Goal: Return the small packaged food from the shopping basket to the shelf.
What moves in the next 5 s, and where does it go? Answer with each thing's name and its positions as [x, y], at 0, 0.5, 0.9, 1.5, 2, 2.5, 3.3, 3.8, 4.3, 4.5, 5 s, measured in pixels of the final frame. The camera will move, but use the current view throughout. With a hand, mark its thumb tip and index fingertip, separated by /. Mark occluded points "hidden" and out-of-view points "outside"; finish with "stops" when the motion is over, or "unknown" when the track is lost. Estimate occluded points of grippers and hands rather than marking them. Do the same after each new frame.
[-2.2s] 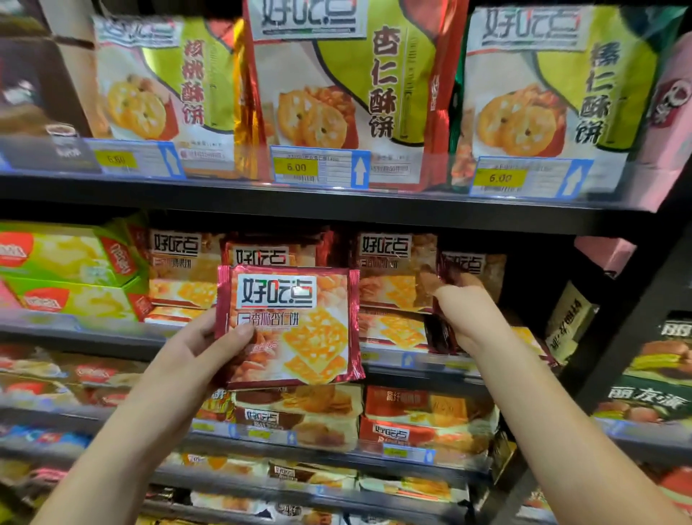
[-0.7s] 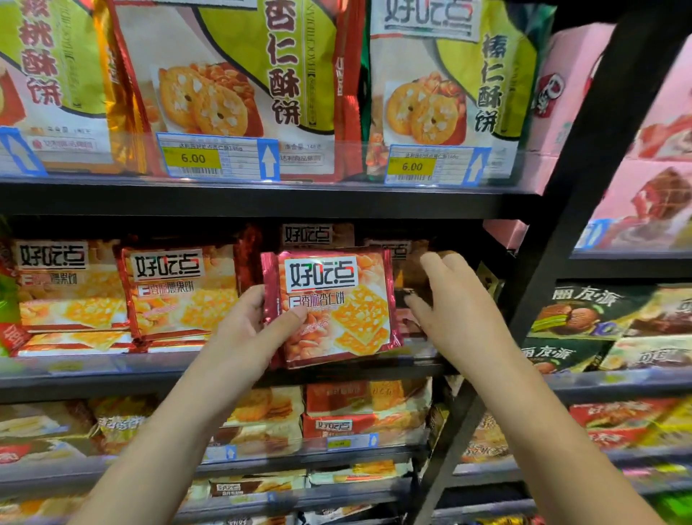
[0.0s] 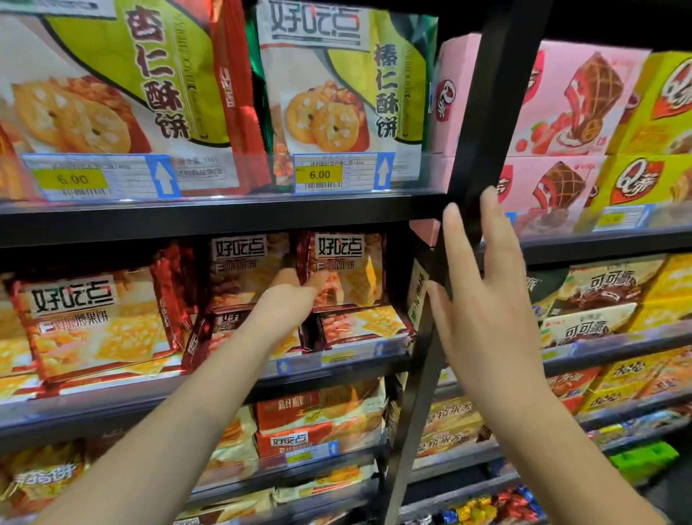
left hand: [322, 267]/[297, 274] [319, 276]/[303, 296] [324, 278]/[308, 292] [263, 382]/[255, 312] unknown
right hand: [449, 281]/[464, 210] [446, 274]/[473, 213] [448, 273]/[474, 212] [352, 366]/[337, 314] outside unknown

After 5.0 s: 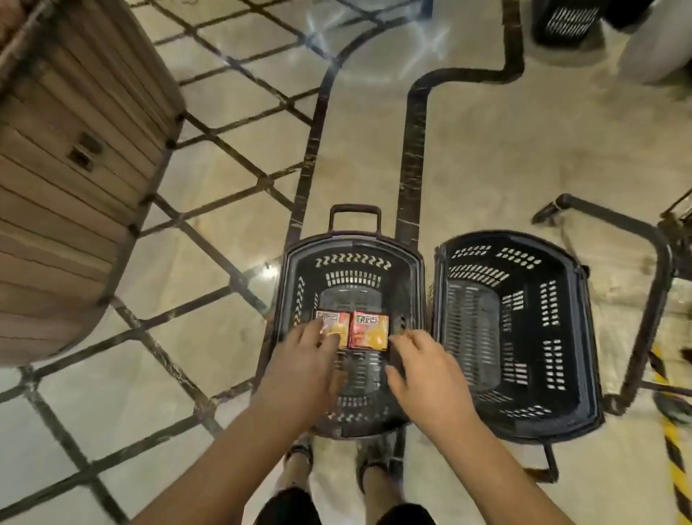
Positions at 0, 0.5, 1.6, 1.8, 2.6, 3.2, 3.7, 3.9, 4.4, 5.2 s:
red almond cracker packet: [370, 331] [370, 331] [369, 334] [367, 336] [370, 313] [619, 277] hidden hidden hidden hidden
red almond cracker packet: [333, 328] [333, 328] [335, 329] [338, 330] [324, 306] [338, 189] hidden hidden hidden hidden
left hand: [347, 363]/[342, 323] [334, 348]/[333, 329] [330, 335]/[319, 328] [336, 330]/[329, 328] [320, 300]/[307, 292] [251, 158]/[283, 132] unknown
right hand: [387, 364]/[388, 337] [368, 350]/[372, 336] [369, 341]/[382, 337] [368, 340]/[377, 339] [372, 313]/[380, 314] outside unknown

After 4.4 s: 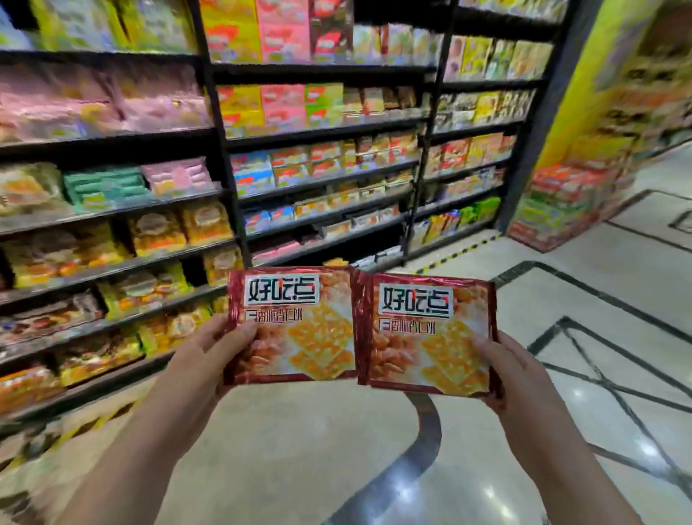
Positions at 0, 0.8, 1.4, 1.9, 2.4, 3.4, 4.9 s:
red almond cracker packet: [428, 334] [466, 156] [460, 121] [450, 99] [424, 92] [394, 97] [394, 96]
red almond cracker packet: [294, 326] [397, 159] [409, 128] [411, 112] [396, 103] [394, 101] [418, 95]
left hand: [267, 326]/[267, 317] [379, 159]/[382, 158] [398, 126]/[400, 125] [401, 111]/[405, 108] [396, 97]/[385, 102] [395, 96]/[389, 98] [413, 95]/[410, 95]
right hand: [469, 339]/[454, 327] [488, 163]/[480, 162] [473, 126]/[467, 126] [458, 103]/[454, 103] [431, 94]/[426, 94] [398, 97]/[398, 96] [438, 81]/[443, 68]

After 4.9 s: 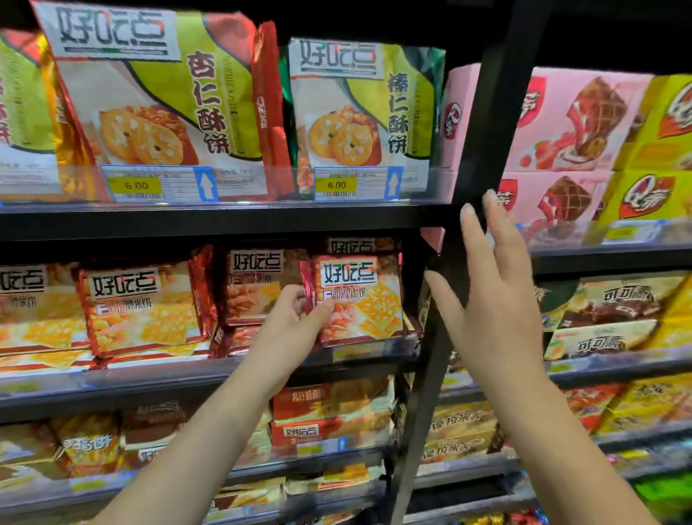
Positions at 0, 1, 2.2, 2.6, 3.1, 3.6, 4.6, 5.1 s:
red almond cracker packet: [356, 298] [365, 280] hidden hidden hidden hidden hidden hidden
left hand: [332, 297]/[324, 291] [347, 297]/[339, 263] unknown

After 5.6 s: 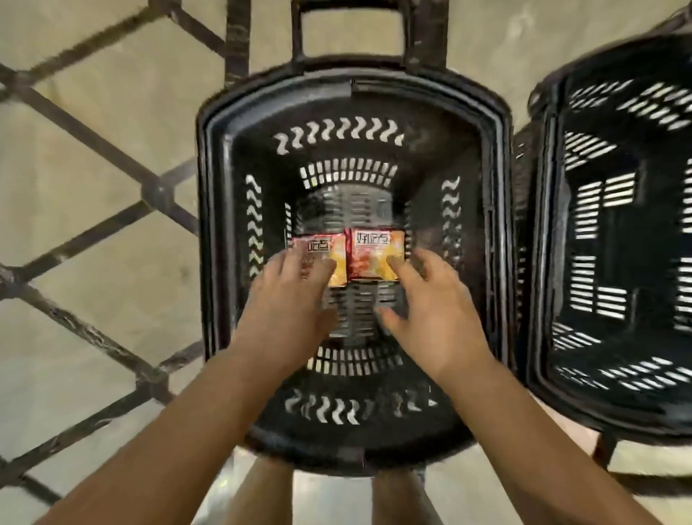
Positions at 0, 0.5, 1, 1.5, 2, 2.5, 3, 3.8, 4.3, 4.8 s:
red almond cracker packet: [376, 254] [376, 254] [378, 253] [379, 252] [369, 263] [374, 272] hidden hidden hidden hidden
left hand: [336, 306]/[333, 250] [310, 291]/[318, 270] [323, 280]/[328, 266] [329, 273]/[323, 266] [332, 273]/[318, 271] [325, 278]/[308, 269] unknown
right hand: [378, 301]/[393, 250] [370, 284]/[378, 257] [370, 268]/[389, 254] [375, 270]/[395, 257] [375, 271]/[386, 274] [375, 276]/[382, 279] unknown

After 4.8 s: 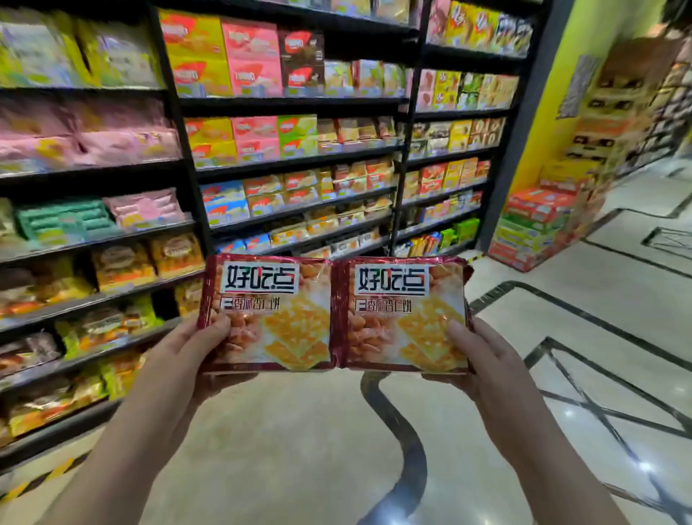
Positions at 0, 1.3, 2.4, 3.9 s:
red almond cracker packet: [407, 315] [435, 136] [400, 119] [377, 122]
red almond cracker packet: [271, 314] [386, 151] [373, 127] [368, 132]
left hand: [227, 321]/[241, 313] [378, 149]/[376, 152] [374, 123]/[365, 131] [368, 133]/[362, 132]
right hand: [449, 328]/[432, 319] [446, 147]/[443, 154] [410, 126]/[406, 129] [378, 127]/[378, 130]

